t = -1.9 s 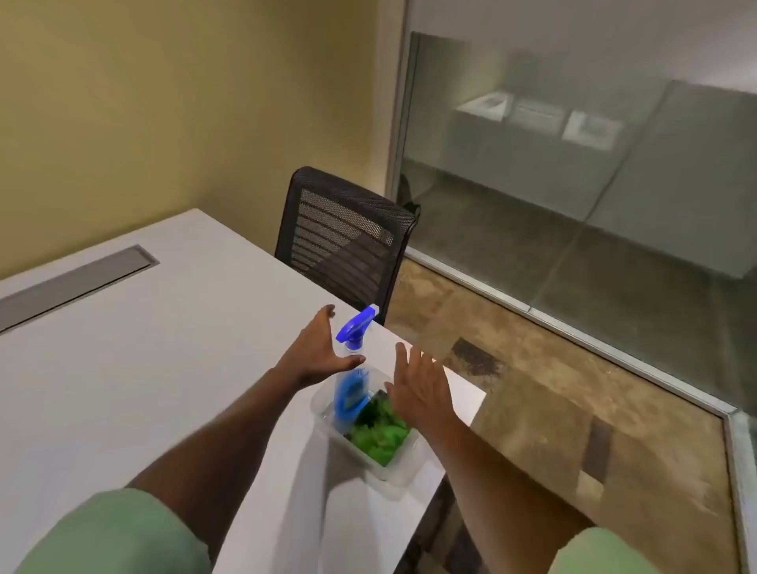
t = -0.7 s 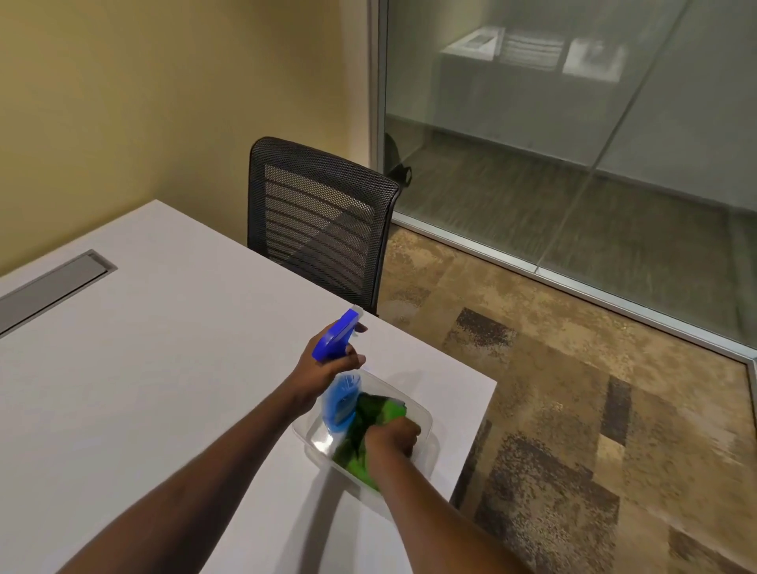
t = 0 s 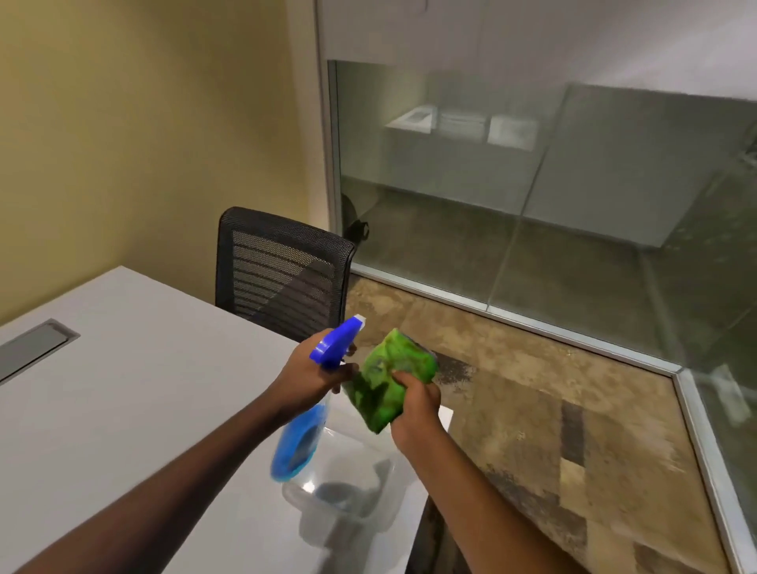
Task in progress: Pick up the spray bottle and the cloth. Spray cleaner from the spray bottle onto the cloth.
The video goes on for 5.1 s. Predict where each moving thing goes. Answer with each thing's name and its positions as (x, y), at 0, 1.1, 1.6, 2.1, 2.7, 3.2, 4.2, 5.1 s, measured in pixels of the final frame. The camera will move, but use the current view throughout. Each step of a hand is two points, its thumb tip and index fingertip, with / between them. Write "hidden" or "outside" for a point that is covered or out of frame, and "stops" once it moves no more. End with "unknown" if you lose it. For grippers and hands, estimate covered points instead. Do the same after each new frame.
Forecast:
blue spray bottle: (309, 417) (327, 481) (325, 472) (342, 454) (335, 435) (312, 436) stops
green cloth: (388, 374) (428, 349) (424, 346) (424, 350) (407, 369) (395, 378) (407, 377) (733, 421)
left hand: (354, 366)/(351, 352) (383, 392)/(383, 377) (387, 386)/(382, 376) (380, 374)/(377, 361) (356, 397)/(356, 372) (337, 396)/(335, 371) (316, 411)/(288, 354) (612, 428)/(568, 341)
right hand: (385, 377)/(395, 369) (441, 334)/(431, 336) (432, 334)/(427, 333) (423, 339)/(422, 335) (405, 365)/(416, 356) (391, 382)/(408, 366) (399, 380)/(419, 362) (734, 402)/(692, 378)

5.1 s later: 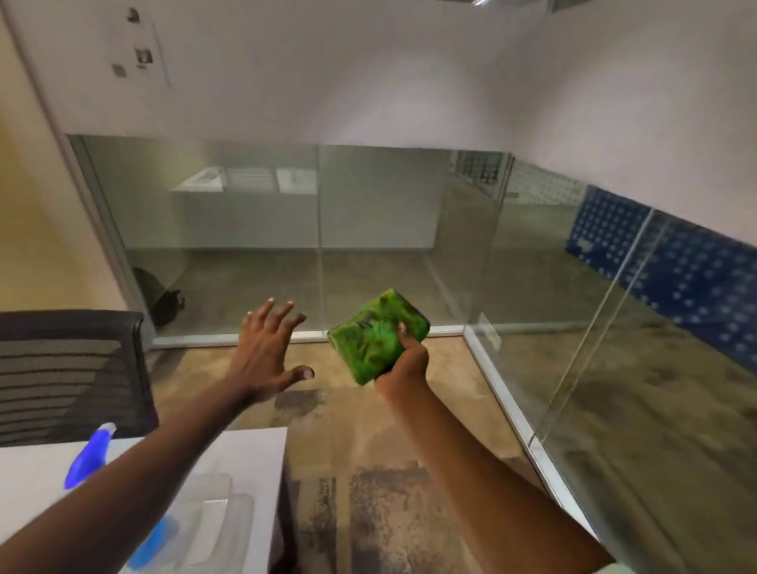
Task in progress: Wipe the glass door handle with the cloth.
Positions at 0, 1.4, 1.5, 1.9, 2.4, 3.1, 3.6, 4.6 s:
green cloth: (377, 335) outside outside hidden hidden hidden hidden hidden
left hand: (321, 366)/(305, 326) outside outside outside outside outside outside outside
right hand: (392, 326)/(381, 322) outside unknown

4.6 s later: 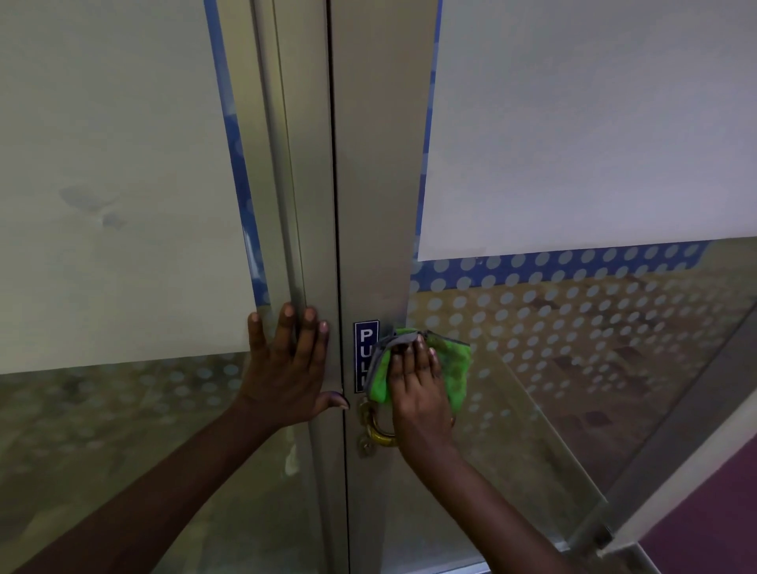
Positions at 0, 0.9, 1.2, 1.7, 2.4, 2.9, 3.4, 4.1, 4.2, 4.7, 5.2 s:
green cloth: (421, 367) (403, 360) (415, 394) (379, 399) (380, 422) (403, 434) (445, 427) (495, 425) (481, 449) (376, 488) (381, 465)
right hand: (404, 375)/(401, 349) (381, 379)/(388, 338) (426, 393)/(416, 352) (379, 415)/(376, 408) (378, 445)/(366, 435) (407, 466)/(390, 472) (452, 452)/(438, 454) (496, 410)/(492, 399) (488, 429)/(481, 436) (379, 466)/(361, 474) (389, 442)/(366, 435)

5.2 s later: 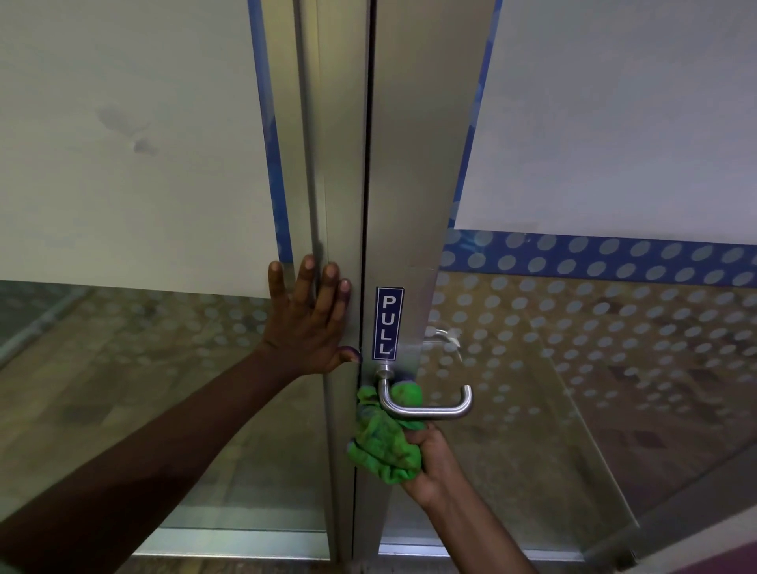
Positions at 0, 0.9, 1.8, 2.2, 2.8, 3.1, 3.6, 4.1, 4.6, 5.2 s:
green cloth: (387, 434) (502, 433) (386, 390) (427, 409) (394, 388) (401, 397) (406, 368) (422, 418) (488, 414) (497, 438)
right hand: (399, 414)/(377, 402) (512, 440)/(497, 414) (401, 406)/(393, 370) (448, 397)/(424, 386) (415, 424)/(422, 397) (425, 403)/(402, 377) (433, 394)/(424, 358) (406, 451)/(389, 429) (483, 444)/(467, 431) (502, 412)/(489, 410)

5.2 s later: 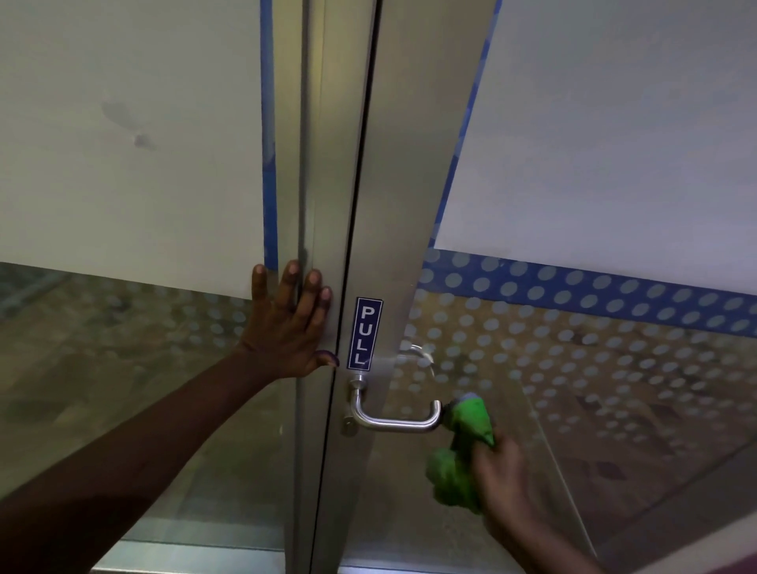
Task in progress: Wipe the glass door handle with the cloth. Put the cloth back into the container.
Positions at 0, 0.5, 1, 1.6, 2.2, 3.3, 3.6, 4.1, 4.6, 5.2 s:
green cloth: (461, 453) (447, 437) (414, 406) (465, 469) (372, 506) hidden hidden hidden hidden hidden
left hand: (342, 344)/(328, 272) (341, 343)/(327, 272) (342, 343)/(327, 273) (343, 343)/(328, 273) (360, 384)/(336, 338) unknown
right hand: (468, 428)/(456, 426) (458, 439)/(450, 419) (441, 429)/(425, 397) (466, 449)/(462, 459) (379, 501)/(357, 476) unknown

